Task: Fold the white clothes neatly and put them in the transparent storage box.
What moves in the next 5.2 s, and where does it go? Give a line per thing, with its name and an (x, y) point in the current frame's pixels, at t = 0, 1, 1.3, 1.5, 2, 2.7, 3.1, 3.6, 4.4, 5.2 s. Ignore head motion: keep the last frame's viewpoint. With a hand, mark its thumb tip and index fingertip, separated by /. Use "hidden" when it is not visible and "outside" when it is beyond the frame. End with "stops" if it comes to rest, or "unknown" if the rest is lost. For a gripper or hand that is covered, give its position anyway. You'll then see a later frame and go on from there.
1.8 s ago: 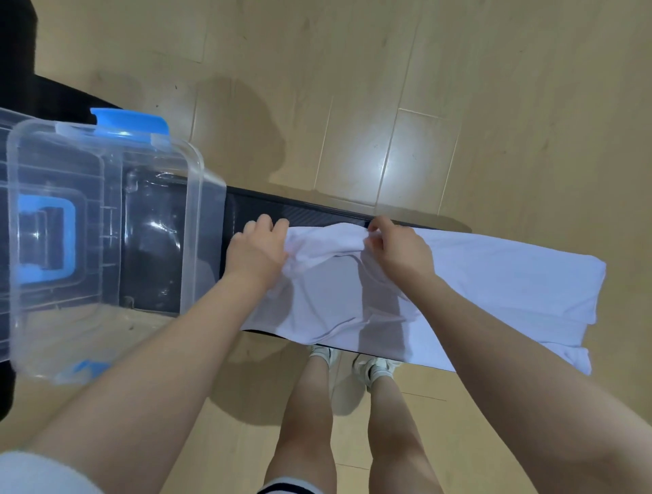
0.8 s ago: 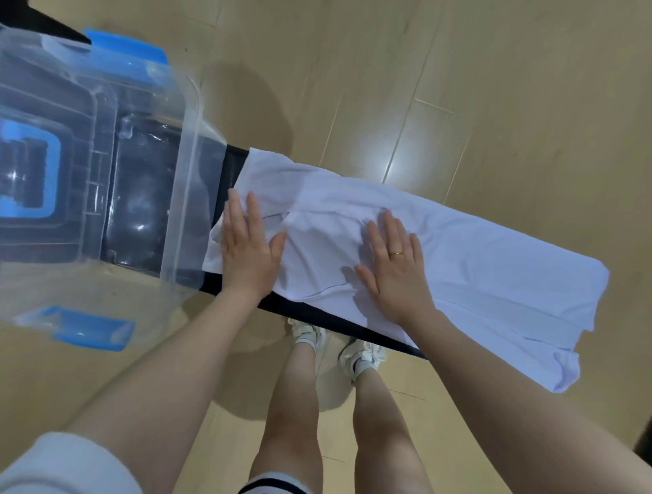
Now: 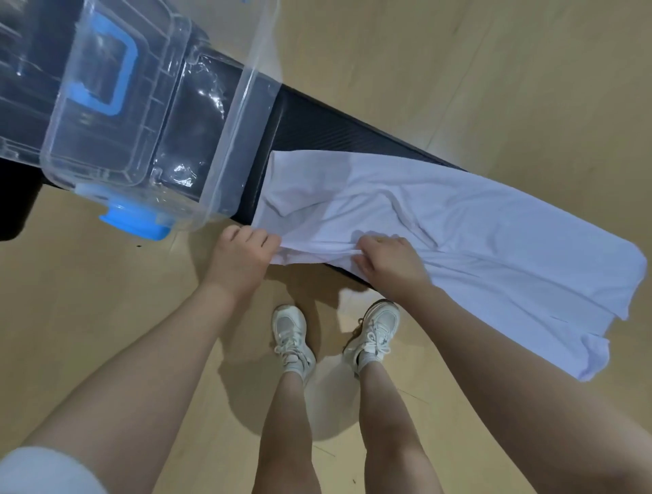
white garment: (443, 239) (431, 229) (431, 232) (431, 233) (444, 230) (443, 242) (444, 249) (449, 251) (458, 238) (436, 231)
left hand: (254, 254)/(265, 249) (272, 236)/(282, 246) (267, 248)/(265, 250) (262, 236)/(251, 241) (271, 227)/(282, 190) (277, 238)/(291, 224) (255, 253)/(267, 248) (306, 198)/(313, 185) (301, 189)/(296, 138) (457, 267)/(476, 260)
right hand: (356, 249)/(364, 251) (351, 265)/(346, 268) (355, 255)/(355, 252) (360, 249)/(358, 251) (375, 227)/(378, 220) (391, 288)/(382, 274) (394, 290)/(387, 277) (418, 245)/(431, 227) (419, 246)/(419, 231) (600, 302)/(593, 298)

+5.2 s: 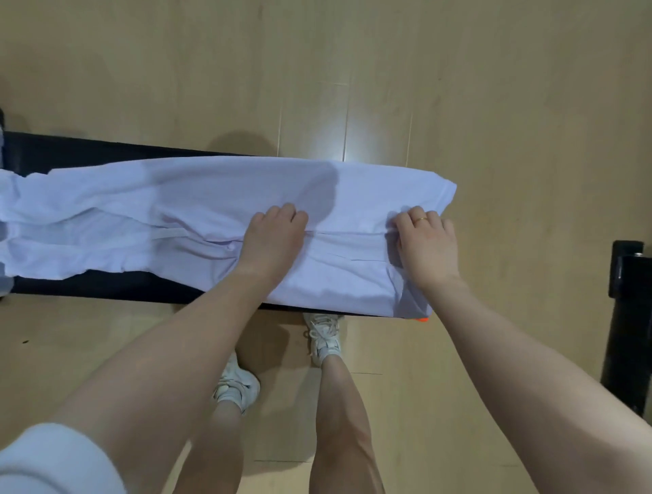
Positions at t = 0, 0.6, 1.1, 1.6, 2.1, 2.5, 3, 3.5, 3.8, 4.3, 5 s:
white garment: (229, 226) (238, 229) (233, 227) (235, 224) (235, 228) (237, 226) (236, 225) (214, 222) (178, 212) (135, 234) (201, 241)
left hand: (281, 250)/(288, 237) (285, 270)/(289, 258) (272, 266)/(272, 267) (289, 233)/(279, 233) (272, 200)/(262, 192) (275, 251)/(261, 206) (170, 246)/(162, 217) (91, 254)/(89, 243) (51, 282)/(45, 283) outside/(28, 223) (126, 254)/(125, 263)
right hand: (407, 234)/(406, 232) (383, 280)/(398, 278) (402, 269)/(405, 274) (360, 282)/(360, 269) (429, 227)/(425, 225) (316, 275)/(318, 238) (213, 243)/(218, 228) (191, 205)/(199, 204) (67, 200)/(66, 187) (36, 171)/(53, 176) (204, 183)/(175, 186)

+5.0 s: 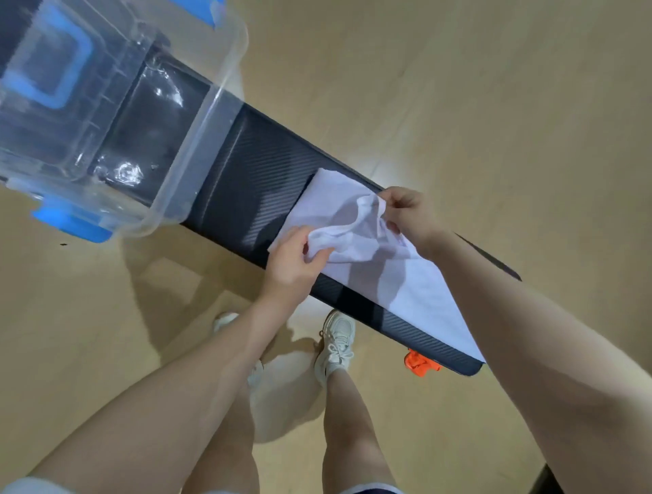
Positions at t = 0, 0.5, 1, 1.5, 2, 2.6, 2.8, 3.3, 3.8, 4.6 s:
white garment: (382, 260) (416, 262) (427, 272) (425, 273) (417, 273) (438, 276) (433, 274) (398, 254) (385, 248) (390, 247)
left hand: (326, 245)/(316, 250) (396, 293)/(406, 291) (382, 268)/(380, 230) (391, 290)/(399, 224) (440, 319)/(459, 287) (475, 308)/(474, 284) (483, 278)/(491, 289) (372, 226)/(374, 211) (345, 216)/(344, 197) (336, 253)/(347, 251)
right hand: (390, 216)/(379, 211) (427, 251)/(435, 244) (381, 269)/(390, 242) (437, 283)/(456, 262) (493, 315)/(506, 320) (507, 311)/(512, 296) (457, 292)/(462, 272) (414, 264)/(412, 246) (392, 263)/(415, 234) (379, 247)/(398, 218)

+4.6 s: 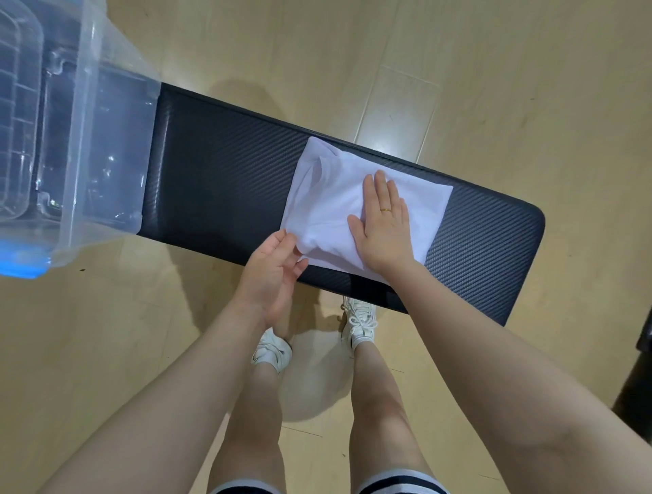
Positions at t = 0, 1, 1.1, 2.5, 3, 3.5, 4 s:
white garment: (362, 212) (366, 214) (368, 214) (312, 204) (304, 207) (305, 233) (149, 155)
left hand: (296, 233)/(307, 228) (334, 201)/(318, 156) (336, 201)/(317, 155) (283, 207)/(277, 204) (273, 207)/(267, 210) (276, 228)/(273, 235) outside/(6, 153)
right hand: (353, 213)/(370, 174) (403, 221)/(430, 188) (417, 231)/(445, 200) (302, 224)/(311, 178) (294, 200)/(301, 164) (325, 214)/(318, 222) (154, 137)/(181, 66)

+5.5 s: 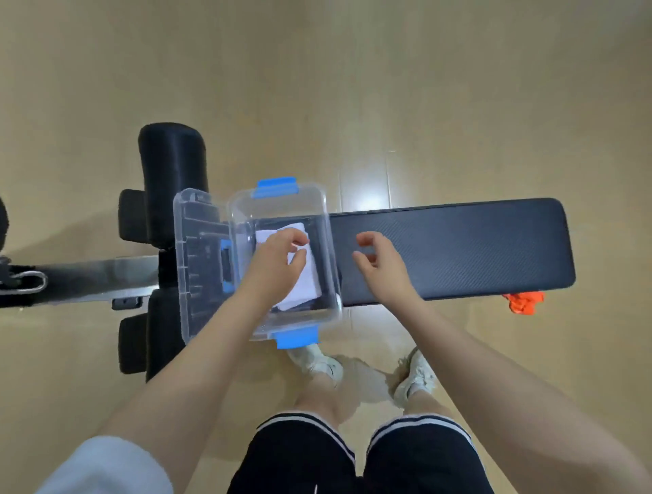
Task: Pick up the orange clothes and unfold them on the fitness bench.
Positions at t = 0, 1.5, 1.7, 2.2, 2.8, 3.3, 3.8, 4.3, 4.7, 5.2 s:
orange garment: (525, 301) (501, 277) (499, 280) outside outside outside outside outside outside outside
left hand: (301, 247)/(308, 240) (570, 252)/(570, 252) (572, 253)/(572, 254) outside outside outside outside unknown
right hand: (356, 251)/(357, 237) (539, 272)/(541, 270) (542, 276)/(539, 278) outside outside outside unknown

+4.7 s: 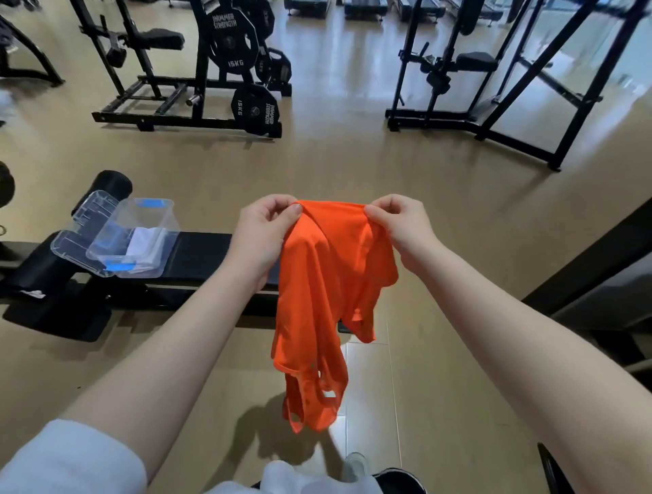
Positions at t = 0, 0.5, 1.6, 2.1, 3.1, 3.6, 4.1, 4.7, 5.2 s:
orange garment: (324, 295) (321, 302) (362, 316) (333, 280) (325, 243) (363, 194) (295, 215) (241, 244) (246, 245)
left hand: (298, 205)/(305, 205) (306, 192)/(308, 194) (340, 244)/(336, 256) (314, 221)/(316, 223) (320, 221)/(319, 210) (336, 164)/(339, 163) (276, 217)/(279, 220) (194, 252)/(183, 258) (243, 265)/(239, 272)
right hand: (364, 211)/(368, 212) (330, 247)/(337, 235) (348, 241)/(348, 248) (343, 277)/(359, 263) (317, 215)/(314, 216) (345, 168)/(346, 167) (272, 198)/(277, 193) (211, 231)/(210, 235) (219, 225)/(221, 222)

